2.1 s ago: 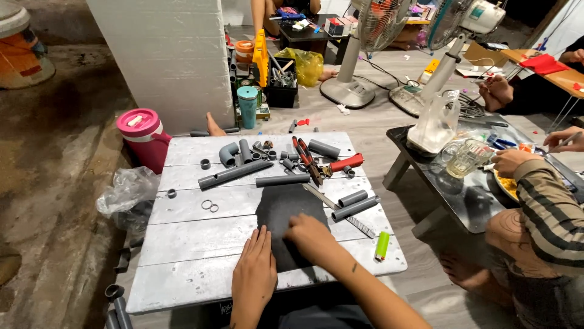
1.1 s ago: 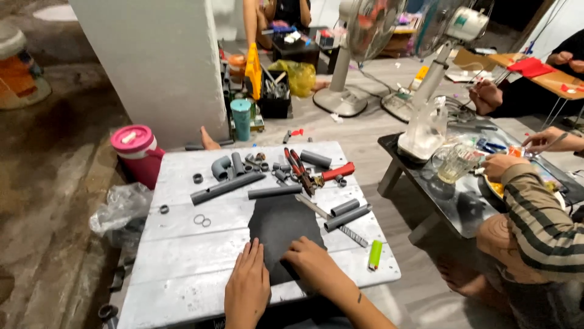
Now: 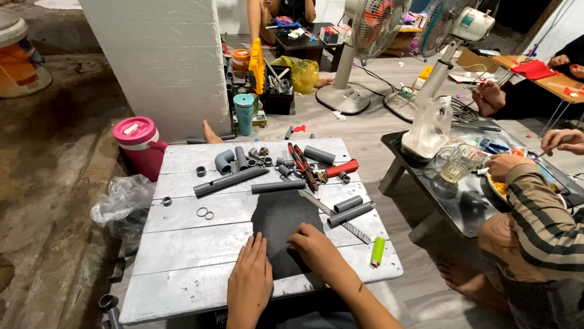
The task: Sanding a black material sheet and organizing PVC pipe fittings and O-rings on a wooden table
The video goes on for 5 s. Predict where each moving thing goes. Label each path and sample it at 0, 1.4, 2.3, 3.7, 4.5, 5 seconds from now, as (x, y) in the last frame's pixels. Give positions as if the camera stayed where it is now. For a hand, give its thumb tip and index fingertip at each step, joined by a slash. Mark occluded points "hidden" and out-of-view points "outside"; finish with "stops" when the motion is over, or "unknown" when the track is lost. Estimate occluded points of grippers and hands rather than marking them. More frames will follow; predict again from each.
right hand: (293, 244)/(289, 240) (305, 255)/(301, 263) (292, 242)/(289, 244) (301, 245)/(297, 246) (307, 252)/(303, 261) (288, 230)/(287, 236)

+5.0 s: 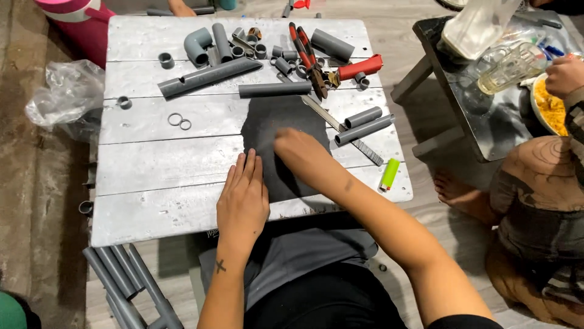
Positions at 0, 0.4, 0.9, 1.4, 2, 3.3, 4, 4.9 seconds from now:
right hand: (283, 147)/(282, 154) (296, 164)/(290, 170) (312, 187)/(310, 196) (271, 134)/(268, 143) (273, 133)/(272, 143) (285, 159)/(284, 136) (313, 166)/(307, 139) (291, 209)/(276, 174)

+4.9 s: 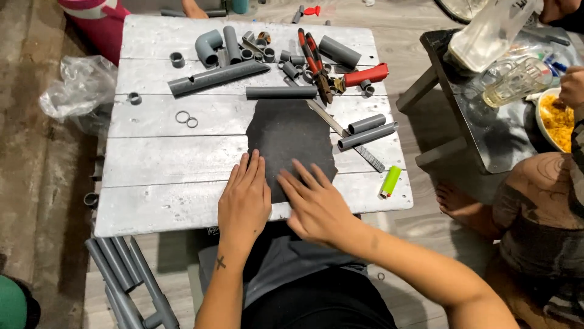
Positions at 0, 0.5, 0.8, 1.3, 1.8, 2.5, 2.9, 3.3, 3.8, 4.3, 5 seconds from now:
small thin gray PVC ring: hidden hidden hidden hidden hidden (302, 193) (305, 196) (304, 198) (304, 201) (288, 198) (288, 199)
left hand: (263, 180)/(263, 159) (263, 180)/(263, 159) (264, 182)/(263, 161) (264, 181)/(263, 159) (265, 181)/(263, 155) (293, 193)/(298, 185) (299, 196)/(303, 189) (300, 198)/(303, 192) (301, 200)/(304, 196) (274, 194)/(278, 190) (272, 197)/(277, 188)
right hand: (291, 213)/(278, 177) (308, 213)/(300, 182) (284, 151)/(282, 125) (276, 167)/(270, 138) (316, 183)/(313, 181) (304, 194)/(310, 191) (312, 195)/(311, 194) (309, 198)/(309, 195) (310, 201)/(307, 198) (308, 201)/(306, 197) (311, 204)/(310, 201)

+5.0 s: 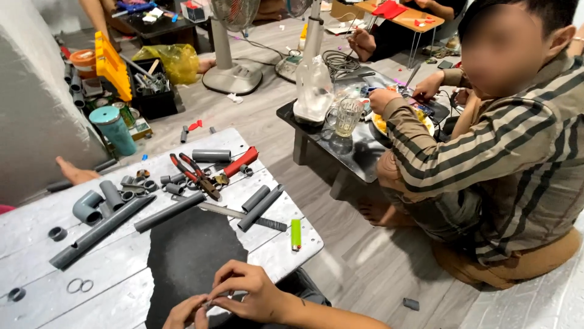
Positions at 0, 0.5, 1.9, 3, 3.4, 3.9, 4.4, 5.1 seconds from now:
small thin gray PVC ring: (207, 303) (205, 303) (204, 279) hidden hidden hidden hidden hidden
left hand: (202, 308)/(204, 295) (207, 306)/(204, 298) (186, 300)/(186, 292) (201, 291)/(179, 274) (200, 294)/(179, 275) stops
right hand: (212, 300)/(209, 297) (209, 302)/(206, 297) (212, 280)/(208, 276) (226, 266)/(211, 270) (232, 272)/(226, 277) (226, 254)/(219, 259) (220, 242)/(213, 252) (208, 272)/(193, 269)

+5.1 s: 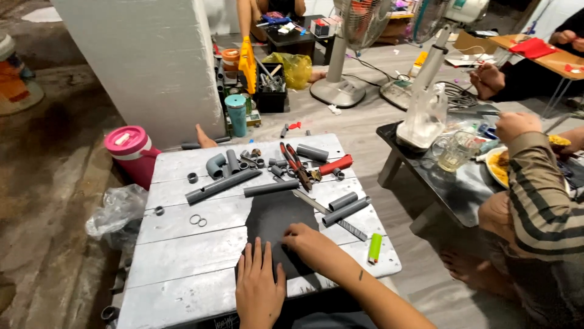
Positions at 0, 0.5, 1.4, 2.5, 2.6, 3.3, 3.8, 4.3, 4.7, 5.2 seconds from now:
right hand: (291, 249)/(279, 241) (300, 246)/(301, 248) (297, 249)/(298, 248) (292, 251)/(295, 240) (305, 241)/(308, 233) (305, 253)/(298, 252) (293, 256)/(289, 255) (295, 246)/(283, 245) (309, 260)/(302, 260) (314, 238)/(307, 241)

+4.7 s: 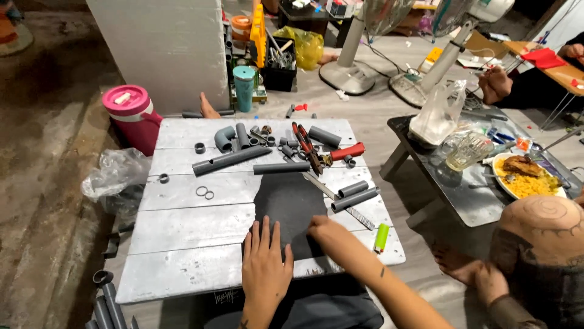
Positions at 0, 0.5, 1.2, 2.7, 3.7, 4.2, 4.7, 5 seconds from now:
right hand: (316, 242)/(308, 241) (321, 222)/(314, 224) (300, 233)/(302, 235) (315, 221)/(312, 222) (310, 233)/(300, 227) (299, 240)/(302, 239) (307, 235)/(303, 225) (313, 244)/(311, 234)

